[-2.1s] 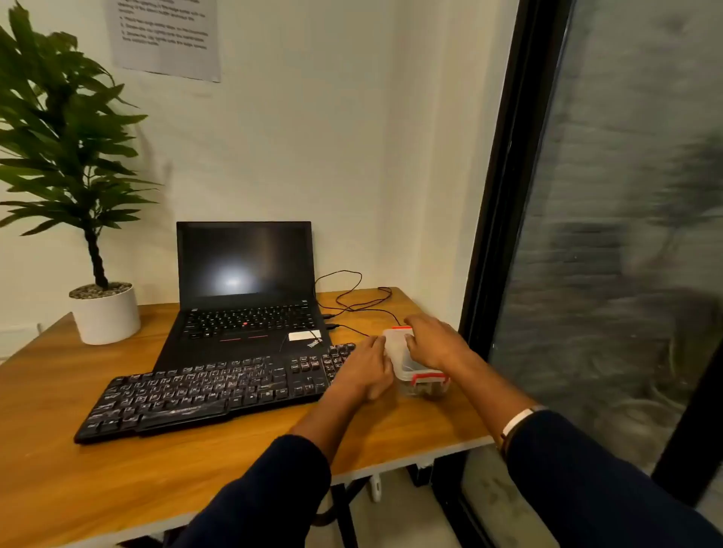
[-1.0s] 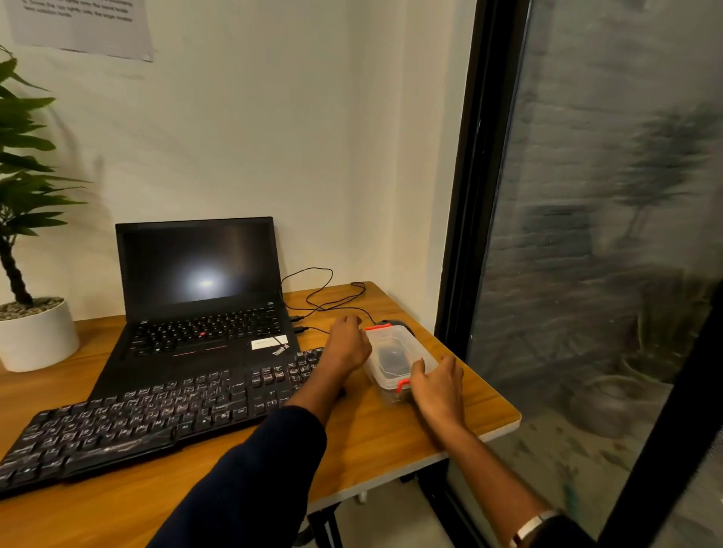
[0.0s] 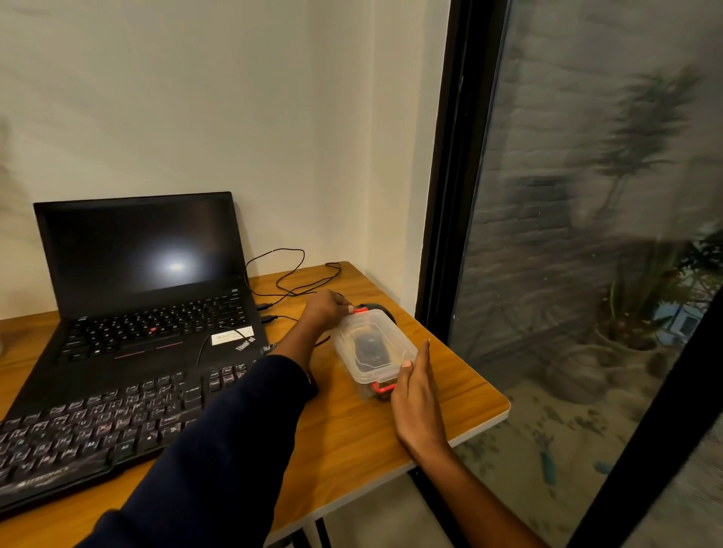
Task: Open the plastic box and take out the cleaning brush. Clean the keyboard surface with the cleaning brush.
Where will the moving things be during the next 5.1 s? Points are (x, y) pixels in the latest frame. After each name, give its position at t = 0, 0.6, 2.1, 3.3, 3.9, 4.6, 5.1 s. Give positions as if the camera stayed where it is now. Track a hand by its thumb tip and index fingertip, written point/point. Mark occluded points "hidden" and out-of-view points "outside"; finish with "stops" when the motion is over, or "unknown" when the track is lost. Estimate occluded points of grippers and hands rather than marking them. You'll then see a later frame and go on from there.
clear plastic box with red latches: (374, 357) (371, 358) (375, 356) (365, 361) (365, 365) (356, 348) (356, 348)
clear plastic lid: (374, 345) (372, 347) (441, 352) (421, 360) (432, 354) stops
black cleaning brush: (371, 350) (371, 350) (371, 350) (371, 350) (351, 358) (331, 323) (249, 343)
left hand: (351, 307)/(350, 307) (333, 319)/(340, 320) (333, 324)/(336, 319) (325, 333)/(319, 323) (326, 332)/(319, 322) (310, 338)/(309, 322) (198, 374)/(208, 355)
right hand: (402, 361)/(427, 334) (398, 352)/(413, 325) (444, 364)/(469, 359) (422, 370)/(457, 347) (346, 361)/(359, 335) (343, 306)/(317, 319) (246, 352)/(239, 334)

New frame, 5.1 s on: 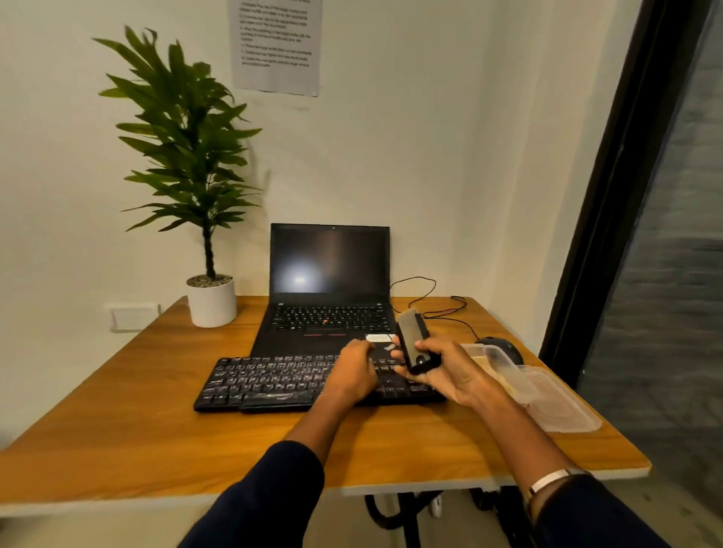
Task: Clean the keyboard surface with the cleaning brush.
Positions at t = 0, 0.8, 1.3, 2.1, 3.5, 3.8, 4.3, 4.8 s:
black cleaning brush: (416, 340) (298, 362) (280, 344) (271, 341) (225, 329) (228, 327) (224, 332) (222, 330)
left hand: (367, 357)/(372, 345) (213, 379)/(206, 369) (214, 379)/(208, 369) (216, 377)/(209, 368) (193, 374)/(203, 366) (208, 378)/(212, 360) (212, 416)/(215, 361) (220, 416)/(210, 365)
right hand: (413, 346)/(406, 333) (277, 355)/(291, 350) (279, 324)/(274, 332) (260, 332)/(275, 327) (220, 336)/(218, 304) (222, 332)/(219, 302) (218, 335)/(214, 305) (221, 330)/(215, 307)

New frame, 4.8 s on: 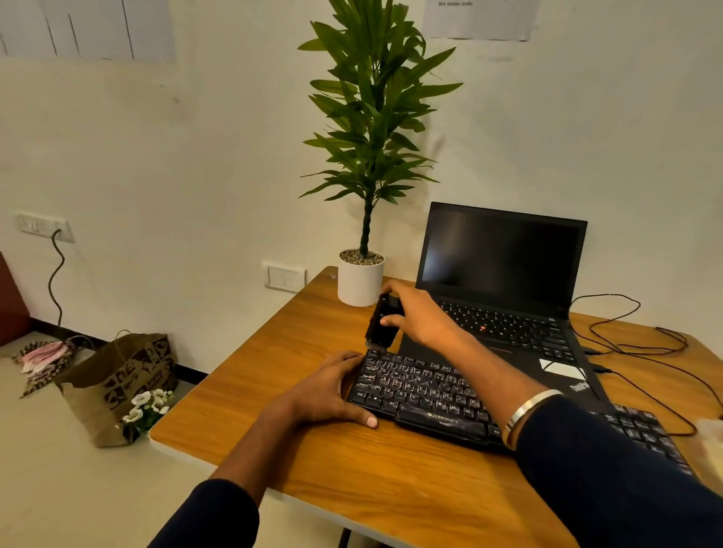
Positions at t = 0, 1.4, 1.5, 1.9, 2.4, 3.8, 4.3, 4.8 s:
black cleaning brush: (384, 322) (438, 333) (454, 338) (431, 334) (449, 329) (508, 348) (517, 352) (507, 350)
left hand: (379, 425)/(363, 354) (381, 420)/(366, 353) (380, 420)/(366, 353) (381, 421)/(368, 353) (382, 421)/(370, 353) (379, 426)/(383, 339) (374, 427)/(390, 342) (372, 426)/(382, 341)
right hand: (383, 322)/(379, 294) (434, 322)/(423, 296) (447, 324)/(432, 300) (425, 321)/(413, 296) (445, 319)/(434, 297) (502, 341)/(482, 319) (514, 343)/(493, 321) (505, 341)/(485, 316)

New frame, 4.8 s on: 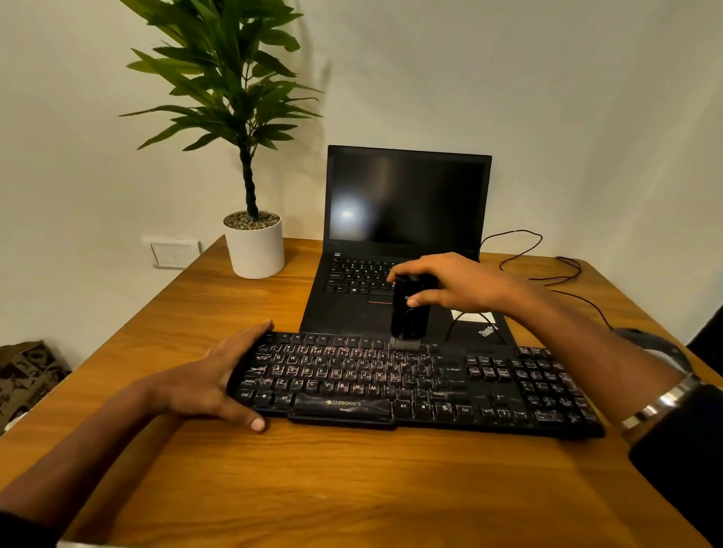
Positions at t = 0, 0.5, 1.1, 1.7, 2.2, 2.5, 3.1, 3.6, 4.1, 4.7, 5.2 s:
black cleaning brush: (410, 310) (411, 312) (385, 308) (308, 296) (287, 312) (265, 314) (281, 312) (295, 313) (280, 308) (299, 314) (330, 308)
right hand: (407, 300)/(385, 275) (408, 304)/(388, 278) (378, 301)/(360, 277) (302, 286)/(288, 257) (280, 304)/(263, 276) (262, 308)/(245, 281) (277, 302)/(260, 276) (288, 301)/(273, 270) (275, 300)/(262, 269) (291, 303)/(277, 273) (324, 298)/(312, 272)

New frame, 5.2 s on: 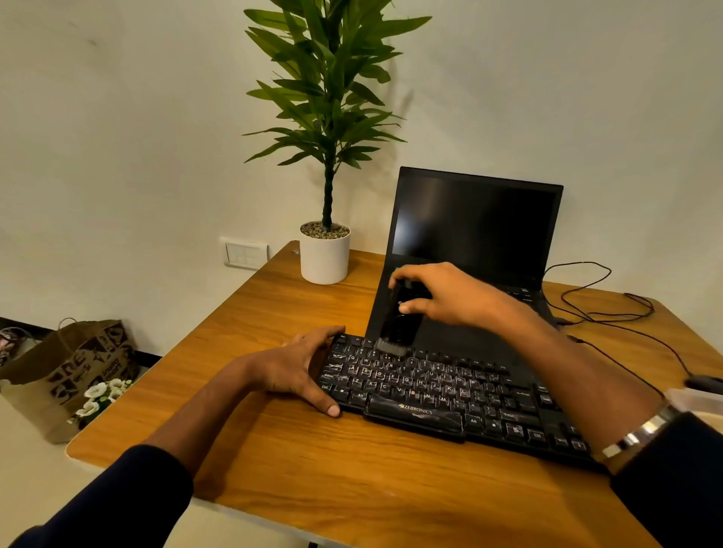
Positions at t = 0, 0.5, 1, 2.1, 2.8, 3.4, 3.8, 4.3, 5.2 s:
black cleaning brush: (403, 318) (448, 326) (408, 324) (480, 341) (507, 345) (531, 348) (474, 332) (455, 332) (426, 321)
right hand: (399, 308)/(389, 283) (441, 316)/(424, 298) (404, 315)/(392, 293) (478, 332)/(461, 313) (506, 336)/(487, 318) (529, 339)/(506, 321) (468, 327)/(452, 307) (449, 328)/(431, 309) (422, 318)/(408, 294)

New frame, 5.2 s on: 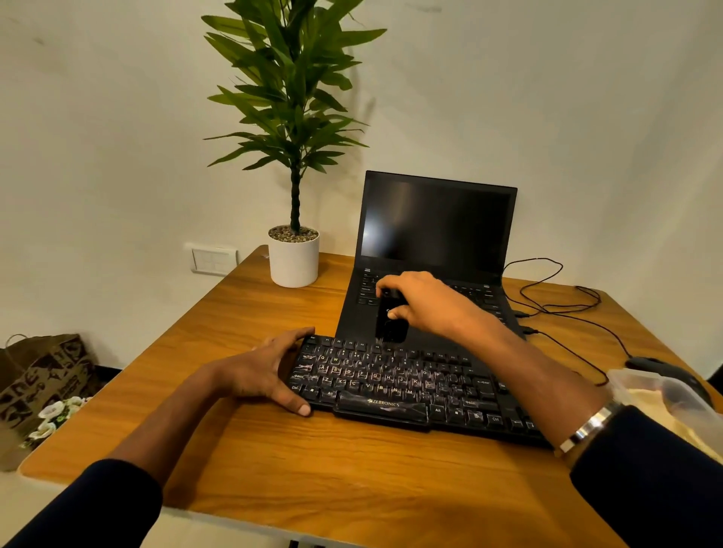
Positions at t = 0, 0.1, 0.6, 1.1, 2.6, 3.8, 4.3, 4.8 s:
black cleaning brush: (392, 319) (388, 324) (370, 322) (364, 321) (317, 317) (331, 330) (359, 332) (380, 332)
right hand: (388, 315)/(375, 293) (381, 321)/(369, 301) (365, 319)/(352, 294) (360, 316)/(347, 291) (315, 314)/(301, 288) (327, 327)/(310, 300) (354, 327)/(339, 302) (376, 327)/(361, 306)

